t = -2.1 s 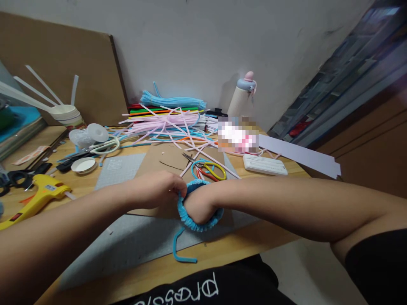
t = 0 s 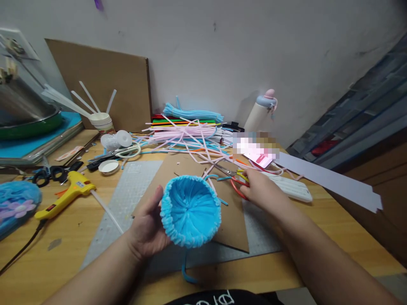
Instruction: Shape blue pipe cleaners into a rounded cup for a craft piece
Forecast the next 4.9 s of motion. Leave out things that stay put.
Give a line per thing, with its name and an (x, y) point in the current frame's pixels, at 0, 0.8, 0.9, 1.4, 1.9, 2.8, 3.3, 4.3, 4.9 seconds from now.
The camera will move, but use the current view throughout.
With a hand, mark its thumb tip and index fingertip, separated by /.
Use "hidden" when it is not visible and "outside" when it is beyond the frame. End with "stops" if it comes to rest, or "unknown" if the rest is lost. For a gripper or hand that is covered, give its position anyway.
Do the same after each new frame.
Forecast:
blue pipe cleaner cup: (191, 211) (179, 195) (178, 194) (163, 186) (162, 186) (166, 185) (167, 185) (187, 177) (198, 187)
scissors with red and yellow handles: (237, 179) (209, 241) (207, 240) (206, 241) (215, 242) (218, 239) (218, 241) (207, 244) (183, 231)
left hand: (163, 185)/(191, 197) (171, 205)/(163, 176) (172, 205)/(161, 176) (167, 203)/(141, 176) (183, 212)/(145, 178) (187, 210)/(156, 183) (185, 209)/(158, 182) (180, 200)/(154, 176) (188, 201)/(186, 196)
right hand: (238, 184)/(242, 180) (187, 255)/(209, 237) (183, 254)/(206, 237) (184, 258)/(201, 247) (194, 257)/(212, 248) (196, 246)/(215, 241) (193, 246)/(213, 242) (200, 231)/(211, 236) (214, 208)/(214, 208)

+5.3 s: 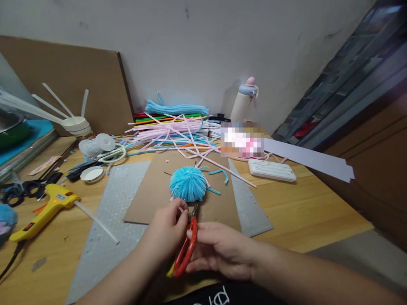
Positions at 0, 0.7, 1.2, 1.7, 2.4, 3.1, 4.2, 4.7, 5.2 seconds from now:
blue pipe cleaner cup: (188, 184) (183, 170) (183, 195) (192, 223) (189, 222) (186, 229) (201, 221) (200, 228) (200, 233)
scissors with red and yellow handles: (189, 237) (214, 227) (222, 202) (212, 195) (202, 199) (205, 173) stops
left hand: (187, 210)/(188, 216) (186, 186)/(187, 161) (176, 185)/(181, 175) (180, 197)/(190, 194) (178, 200)/(178, 197) (175, 204)/(179, 196) (179, 203)/(182, 207) (181, 211)/(179, 217) (183, 207)/(181, 207)
right hand: (185, 234)/(181, 242) (201, 233)/(203, 240) (223, 219)/(206, 204) (198, 200)/(198, 192) (193, 203)/(196, 198) (195, 194)/(178, 182) (188, 222)/(182, 202) (189, 236)/(180, 208) (193, 206)/(184, 210)

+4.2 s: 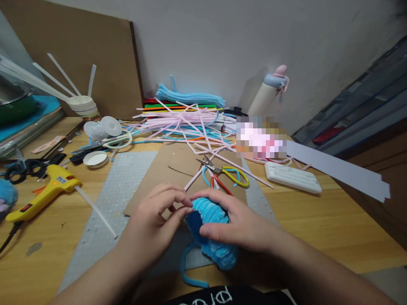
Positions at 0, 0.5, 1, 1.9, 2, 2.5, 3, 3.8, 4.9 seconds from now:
blue pipe cleaner cup: (213, 232) (212, 241) (213, 249) (194, 256) (194, 258) (204, 212) (210, 205) (229, 207) (219, 215)
left hand: (188, 205)/(191, 210) (190, 215)/(187, 223) (193, 212)/(190, 212) (180, 209)/(186, 214) (177, 215)/(187, 219) (180, 214)/(191, 222) (197, 224)/(190, 233) (186, 209)/(189, 215) (182, 212)/(185, 211)
right hand: (198, 232)/(190, 203) (199, 252)/(188, 211) (209, 216)/(193, 214) (207, 187)/(182, 205) (207, 190)/(178, 212) (212, 185)/(187, 198) (218, 189)/(197, 178) (232, 160)/(201, 176) (212, 175)/(212, 193)

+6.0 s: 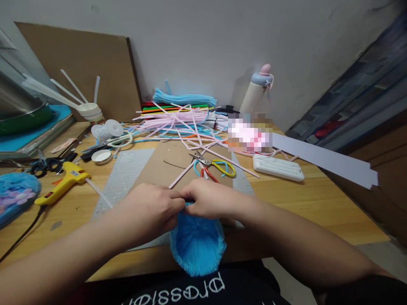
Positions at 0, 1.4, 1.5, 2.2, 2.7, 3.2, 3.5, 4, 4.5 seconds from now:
blue pipe cleaner cup: (198, 240) (174, 162) (173, 158) (169, 203) (172, 216) (171, 220) (171, 216) (179, 200) (178, 195)
left hand: (172, 211)/(172, 216) (170, 148)/(167, 156) (170, 144)/(169, 152) (166, 181)/(171, 175) (169, 188)/(173, 185) (169, 190)/(172, 191) (167, 188)/(170, 187) (168, 178)/(170, 177) (160, 169)/(161, 178)
right hand: (185, 212)/(182, 214) (174, 147)/(174, 150) (173, 146)/(173, 149) (176, 179)/(170, 173) (178, 184)/(174, 185) (178, 188)/(177, 196) (175, 186)/(174, 187) (186, 161)/(181, 160) (180, 169)/(171, 178)

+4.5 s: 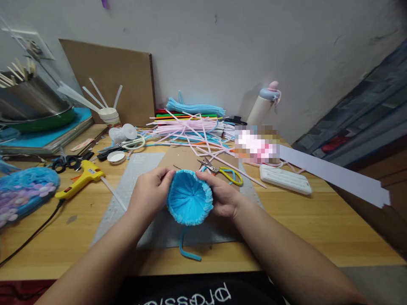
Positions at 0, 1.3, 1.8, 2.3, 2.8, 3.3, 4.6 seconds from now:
blue pipe cleaner cup: (189, 197) (190, 179) (190, 185) (190, 184) (185, 191) (186, 180) (188, 171)
left hand: (175, 171)/(174, 180) (178, 168)/(175, 171) (179, 173)/(176, 178) (181, 173)/(176, 178) (177, 170)/(175, 174) (175, 170)/(171, 176) (176, 172)/(178, 184)
right hand: (193, 173)/(184, 181) (194, 173)/(193, 163) (193, 173)/(191, 164) (189, 178)/(193, 164) (181, 189)/(187, 169) (201, 169)/(192, 162) (196, 180)/(199, 156)

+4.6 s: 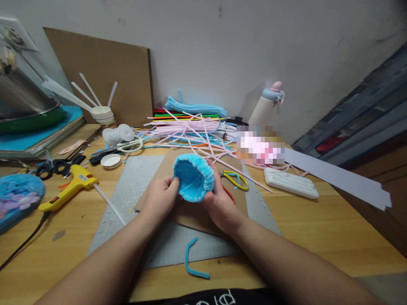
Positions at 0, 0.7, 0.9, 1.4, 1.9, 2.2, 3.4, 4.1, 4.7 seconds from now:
blue pipe cleaner cup: (193, 178) (194, 184) (196, 181) (192, 189) (203, 173) (193, 184) (206, 208) (206, 199) (203, 206)
left hand: (179, 179)/(181, 191) (181, 178)/(180, 190) (183, 180)/(183, 193) (182, 189)/(181, 198) (178, 170)/(186, 165) (203, 202)/(185, 159) (196, 194)/(203, 198) (172, 171)/(175, 173) (184, 193)/(194, 192)
right hand: (208, 191)/(205, 161) (200, 191)/(201, 167) (198, 190)/(206, 163) (183, 215)/(198, 171) (221, 164)/(205, 164) (200, 178)/(183, 186) (213, 167)/(206, 169) (201, 198)/(198, 177) (196, 210)/(191, 191)

